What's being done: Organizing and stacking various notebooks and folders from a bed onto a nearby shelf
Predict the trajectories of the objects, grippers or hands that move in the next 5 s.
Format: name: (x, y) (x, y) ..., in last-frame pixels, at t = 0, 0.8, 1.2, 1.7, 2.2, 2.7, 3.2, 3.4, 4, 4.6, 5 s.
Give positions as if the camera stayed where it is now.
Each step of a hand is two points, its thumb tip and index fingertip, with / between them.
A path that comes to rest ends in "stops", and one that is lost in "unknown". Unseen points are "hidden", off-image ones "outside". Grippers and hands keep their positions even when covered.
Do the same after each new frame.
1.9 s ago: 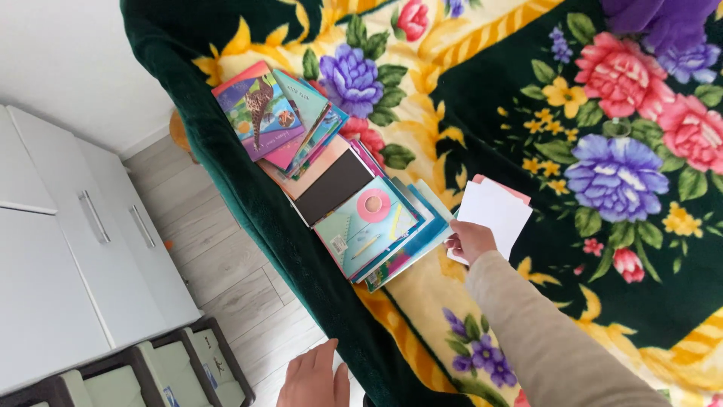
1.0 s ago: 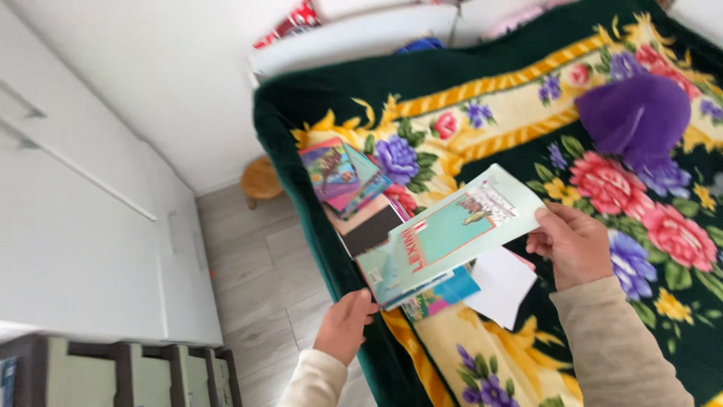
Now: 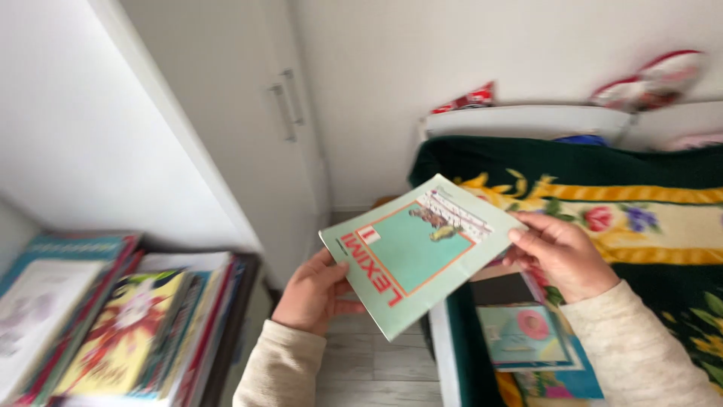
pale green LEXIMI book: (416, 251) (45, 243) outside (59, 320) (51, 324) (50, 310) stops
left hand: (347, 266)/(359, 247) outside outside outside (9, 369)/outside (101, 333)/(94, 326) (254, 289)/(257, 271) (333, 303)/(336, 286) (494, 369)/(489, 355) (462, 381)/(452, 368) (466, 386)/(457, 375)
right hand: (512, 237)/(501, 218) (108, 190)/(112, 161) (49, 238)/(53, 216) (99, 262)/(108, 246) (95, 269)/(91, 259) (113, 278)/(102, 282) (309, 258)/(298, 255) (403, 280)/(392, 275) outside/(568, 405) outside (544, 392)/(553, 405)

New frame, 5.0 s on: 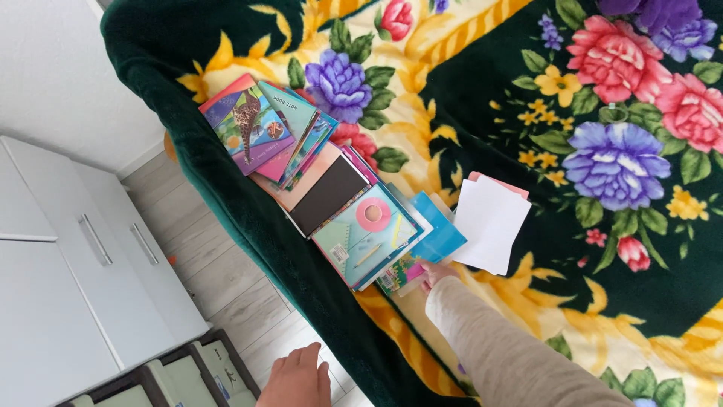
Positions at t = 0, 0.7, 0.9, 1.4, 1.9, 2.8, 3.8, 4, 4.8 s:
blue notebook with yellow flowers and butterfly: (426, 242) (478, 215) (435, 218) (247, 333) outside hidden outside outside outside
left hand: (328, 365)/(321, 346) (356, 334)/(341, 314) (343, 314)/(355, 314) (254, 329)/(247, 309) outside outside outside outside outside
right hand: (418, 260)/(429, 263) (490, 221)/(500, 233) (460, 218)/(461, 206) (328, 298)/(323, 284) (177, 371)/(180, 337) outside outside outside outside

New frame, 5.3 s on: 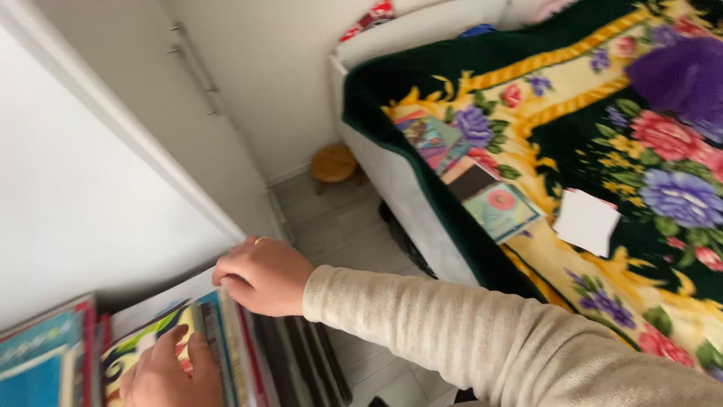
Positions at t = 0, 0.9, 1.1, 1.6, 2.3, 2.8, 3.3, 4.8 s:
pink tulip notebook: hidden hidden hidden hidden hidden hidden (508, 241) (396, 206)
left hand: (194, 337)/(183, 326) (469, 236)/(461, 230) (488, 242)/(478, 237) (488, 282)/(477, 275) (490, 274)/(478, 269) (496, 264)/(483, 260) (496, 266)/(485, 259) (389, 268)/(391, 267)
right hand: (230, 277)/(221, 287) (531, 214)/(524, 215) (548, 228)/(540, 229) (519, 222)/(522, 216) (516, 220)/(515, 223) (515, 207)/(517, 207) (522, 208)/(537, 220) (448, 181)/(423, 167)

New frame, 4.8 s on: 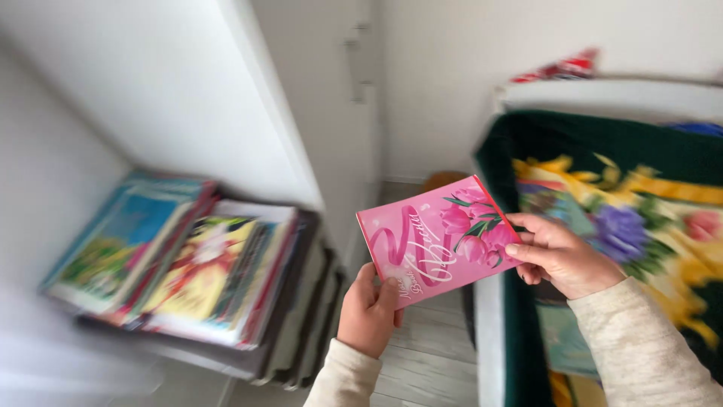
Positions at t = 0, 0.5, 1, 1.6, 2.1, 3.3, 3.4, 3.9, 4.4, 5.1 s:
pink tulip notebook: (438, 240) (219, 221) (92, 214) (133, 240) (147, 245) hidden hidden hidden hidden hidden
left hand: (392, 283)/(395, 284) (176, 297)/(164, 275) (45, 285)/(10, 271) (107, 293)/(79, 292) (126, 296)/(95, 298) (291, 261)/(287, 243) (327, 273)/(325, 251) (477, 349)/(474, 324) (541, 387)/(528, 366) (537, 359)/(525, 347)
right hand: (509, 250)/(494, 224) (281, 209)/(264, 186) (137, 183)/(125, 169) (164, 202)/(159, 193) (173, 215)/(175, 200) (334, 220)/(326, 218) (381, 229)/(373, 227) (561, 313)/(549, 309) (608, 380)/(598, 375) (601, 375)/(614, 373)

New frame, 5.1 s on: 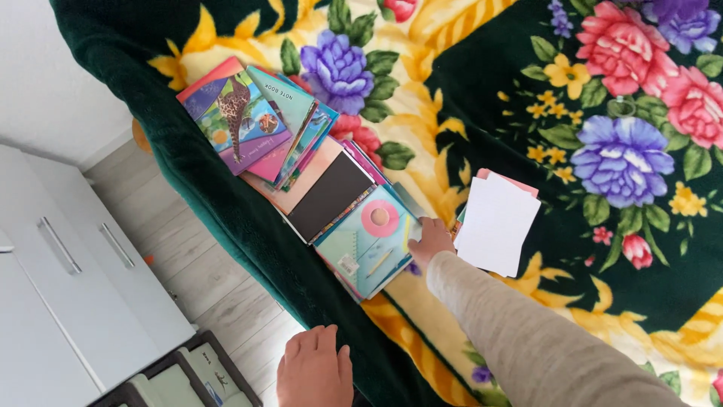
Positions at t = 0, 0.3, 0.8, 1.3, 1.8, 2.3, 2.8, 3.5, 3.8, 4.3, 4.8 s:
mint notebook with pink coffee cup: (368, 241) (361, 248) (365, 254) (367, 253) (370, 321) (343, 399) outside hidden hidden outside outside
left hand: (347, 347)/(333, 329) (353, 338)/(338, 321) (345, 354)/(333, 335) (348, 364)/(335, 344) (314, 383)/(336, 399) outside outside unknown
right hand: (414, 241)/(421, 222) (406, 244)/(412, 228) (407, 249)/(417, 243) (407, 246)/(414, 235) (442, 293)/(428, 263) (424, 392)/(398, 316) outside unknown

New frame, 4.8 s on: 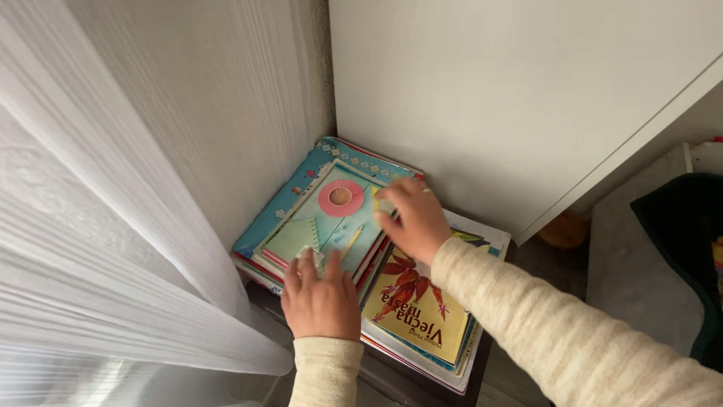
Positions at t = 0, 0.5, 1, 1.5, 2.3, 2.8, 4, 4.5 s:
left hand: (345, 275)/(331, 252) (348, 286)/(340, 256) (447, 292)/(441, 259) (582, 362)/(586, 329) outside outside outside outside
right hand: (379, 214)/(380, 200) (378, 240)/(375, 230) (539, 270)/(524, 266) outside outside outside outside outside

